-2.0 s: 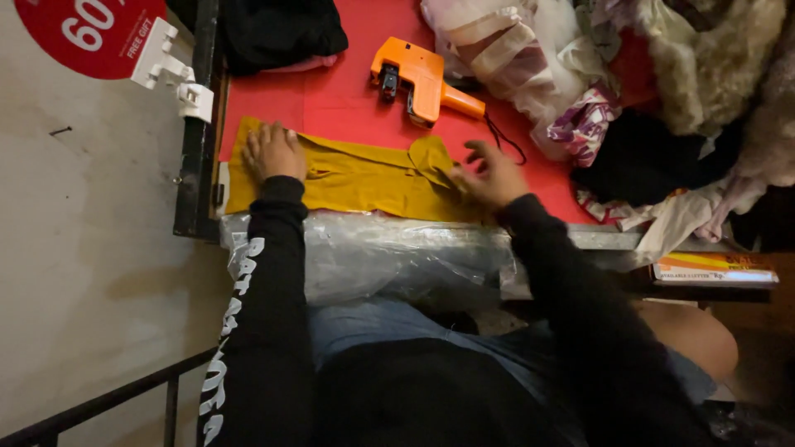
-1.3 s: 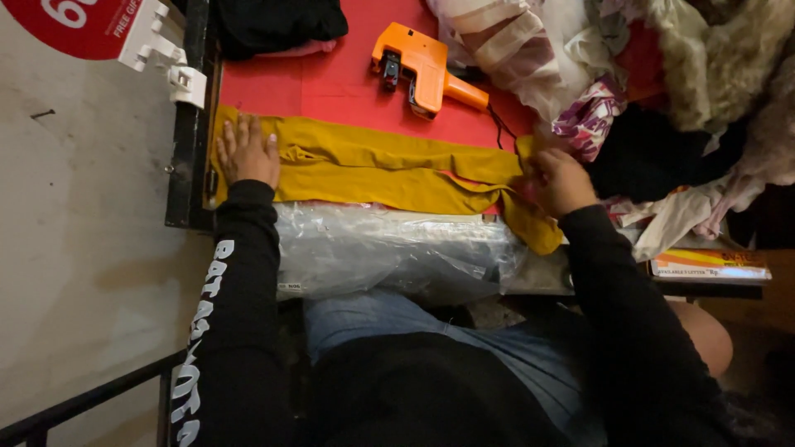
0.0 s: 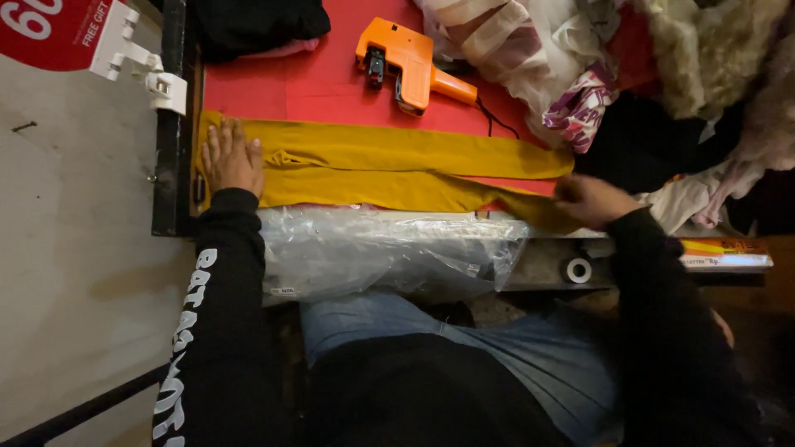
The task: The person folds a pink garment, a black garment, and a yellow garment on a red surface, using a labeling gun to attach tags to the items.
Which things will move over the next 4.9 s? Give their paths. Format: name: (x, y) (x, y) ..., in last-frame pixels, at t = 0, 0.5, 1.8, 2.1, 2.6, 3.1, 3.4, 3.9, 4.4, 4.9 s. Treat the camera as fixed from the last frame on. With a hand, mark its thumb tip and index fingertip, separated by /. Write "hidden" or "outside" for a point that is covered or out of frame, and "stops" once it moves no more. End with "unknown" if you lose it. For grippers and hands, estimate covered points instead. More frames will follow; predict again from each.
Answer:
mustard yellow tights: (379, 165) (381, 167) (398, 144) (394, 148) (394, 157) (392, 155) (391, 156) (466, 161) (385, 144) (396, 152)
left hand: (255, 138)/(236, 120) (245, 209)/(249, 188) (231, 107)/(234, 106) (321, 157)/(309, 148) (299, 163)/(287, 147) (280, 149)/(256, 137) (280, 149)/(256, 135) (366, 171)/(357, 163) (390, 131)/(379, 135) (338, 154)/(321, 131)
right hand: (554, 208)/(559, 194) (543, 224)/(548, 209) (578, 143)/(595, 133) (574, 159)/(593, 146) (572, 162)/(570, 153) (532, 153)/(538, 139) (538, 177)/(556, 167) (633, 149)/(645, 145) (431, 130)/(426, 101) (482, 157)/(499, 158)

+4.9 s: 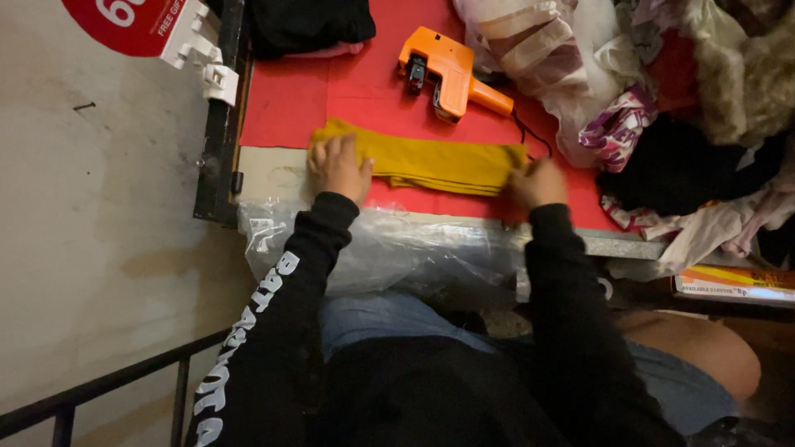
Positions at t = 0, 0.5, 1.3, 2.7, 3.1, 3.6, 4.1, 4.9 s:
mustard yellow tights: (425, 163) (455, 160) (478, 152) (452, 168) (448, 179) (455, 189) stops
orange labeling gun: (452, 72) (452, 72) (452, 72) (452, 72) (444, 63) (487, 88) (536, 179) (535, 191)
left hand: (367, 160)/(353, 137) (410, 153)/(407, 154) (454, 150)/(417, 112) (448, 162)/(427, 134) (451, 171)/(447, 140) (452, 167)/(444, 145) (459, 151)/(475, 154) (459, 149)/(470, 157)
right hand: (509, 174)/(526, 176) (470, 165)/(474, 158) (490, 153)/(487, 135) (463, 163)/(471, 152) (462, 109)/(472, 66) (504, 126)/(520, 97) (523, 216)/(533, 206) (526, 210)/(521, 194)

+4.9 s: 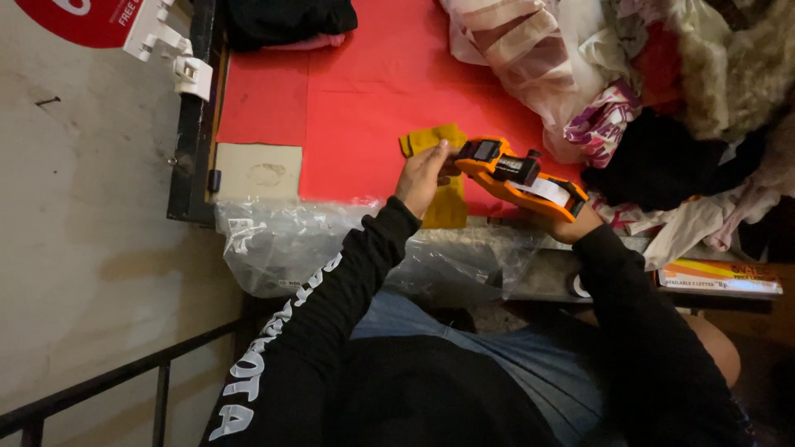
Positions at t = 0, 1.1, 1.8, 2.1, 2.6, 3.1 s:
mustard yellow tights: (446, 189) (446, 179) (412, 131) (357, 119) outside (273, 12)
orange labeling gun: (522, 181) (532, 155) (483, 160) stops
left hand: (446, 140)/(457, 149) (438, 167)/(406, 146) (412, 143)/(395, 134) (350, 116)/(330, 94) (275, 25)/outside (278, 53)/(279, 42)
right hand: (514, 202)/(508, 186) (546, 197)/(564, 173) (418, 160)/(427, 139) (356, 133)/(378, 111) (310, 52)/(302, 13) (327, 103)/(293, 63)

